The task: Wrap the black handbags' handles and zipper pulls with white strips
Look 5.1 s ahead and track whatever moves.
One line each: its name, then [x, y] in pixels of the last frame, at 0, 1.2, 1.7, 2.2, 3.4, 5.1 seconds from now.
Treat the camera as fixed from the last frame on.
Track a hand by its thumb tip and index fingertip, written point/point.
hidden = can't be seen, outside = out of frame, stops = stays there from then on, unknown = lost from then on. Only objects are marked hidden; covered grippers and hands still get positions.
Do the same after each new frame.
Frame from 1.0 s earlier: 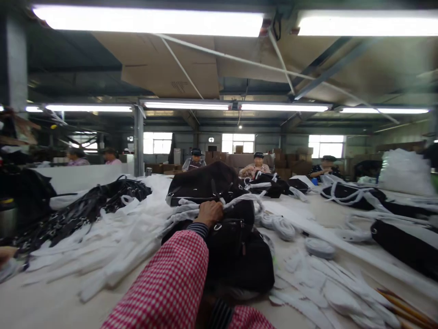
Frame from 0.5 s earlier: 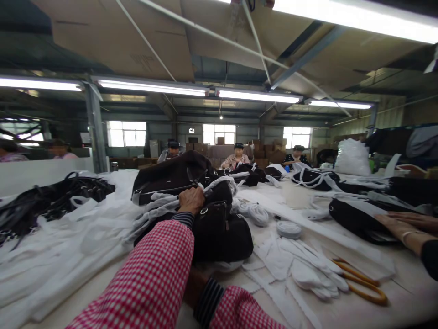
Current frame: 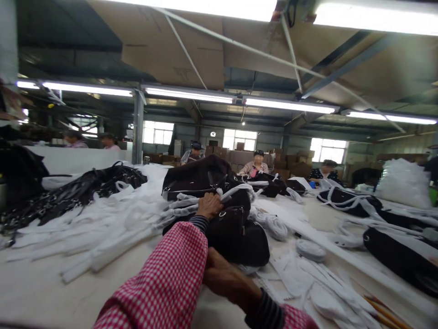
large black zippered handbag: [198, 177] [165, 171] [106, 263] [193, 287] [149, 300] outside
left hand: [223, 203]/[218, 199] [226, 258]/[233, 239] unknown
right hand: [180, 279]/[176, 277] [185, 151]/[187, 151] [225, 146]/[228, 152] [230, 211]/[232, 209] [230, 248]/[232, 236] [177, 287]/outside

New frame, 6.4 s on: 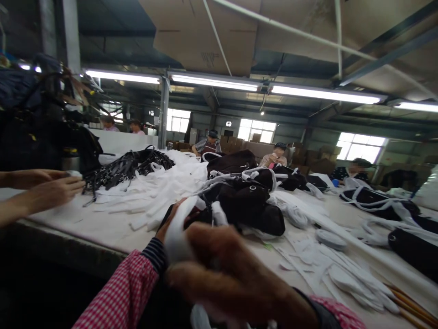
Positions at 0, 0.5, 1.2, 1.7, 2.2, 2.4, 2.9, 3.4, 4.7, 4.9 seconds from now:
large black zippered handbag: [179, 265] [185, 262] [193, 261] [189, 268] [184, 278] [191, 277] [193, 281] [186, 280] [188, 279] [189, 279]
right hand: [171, 273]/[183, 273] [207, 254]/[208, 235] [219, 214]/[213, 211] [216, 206]/[224, 209] outside outside [244, 253]/[244, 266] [218, 248]/[221, 243] [223, 261]/[217, 263] [223, 263]/[217, 268]

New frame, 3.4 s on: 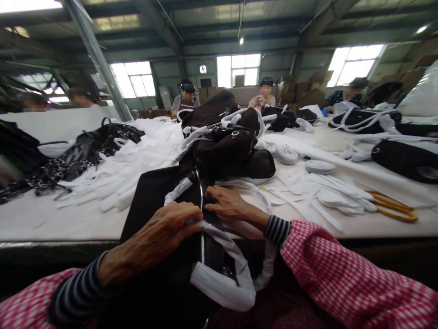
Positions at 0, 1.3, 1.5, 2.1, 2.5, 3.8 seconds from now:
large black zippered handbag: [174, 247] [176, 246] [177, 246] [176, 249] [176, 243] [185, 239]
left hand: [204, 230]/[201, 229] [198, 237]/[199, 234] [200, 236]/[200, 233] [164, 225]/[158, 232] [146, 199]/[131, 212] [186, 222]/[213, 219]
right hand: [207, 207]/[209, 202] [212, 219]/[206, 222] [212, 220]/[207, 226] [212, 198]/[210, 200] [220, 223]/[214, 227] [226, 212]/[219, 215]

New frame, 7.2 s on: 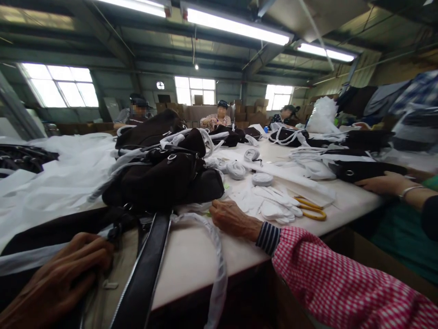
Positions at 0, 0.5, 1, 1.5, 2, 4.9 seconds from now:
large black zippered handbag: [71, 294] [75, 291] [55, 318] outside outside hidden
small green tag: [207, 214] [212, 209] [199, 196] [114, 259] hidden hidden
right hand: [215, 214]/[214, 217] [214, 208]/[220, 210] [199, 195]/[207, 198] [113, 248]/[120, 255] [116, 256]/[113, 258] unknown

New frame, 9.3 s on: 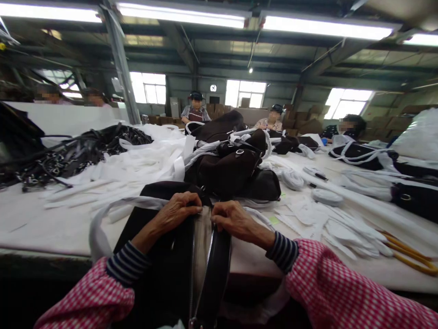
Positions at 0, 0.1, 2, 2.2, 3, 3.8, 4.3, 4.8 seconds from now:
large black zippered handbag: [174, 260] [174, 259] hidden hidden hidden [170, 245] [168, 255] [170, 254]
coiled white-wrapped strap: [327, 196] [327, 196] [320, 195] [322, 189] [307, 191] [275, 215] [261, 217] [253, 221]
right hand: [215, 220]/[215, 225] [219, 218]/[220, 224] [328, 199]/[325, 202] [331, 194]/[328, 194] [332, 181]/[342, 182] [291, 201]/[298, 204] [267, 221]/[276, 229] [246, 230]/[248, 235]

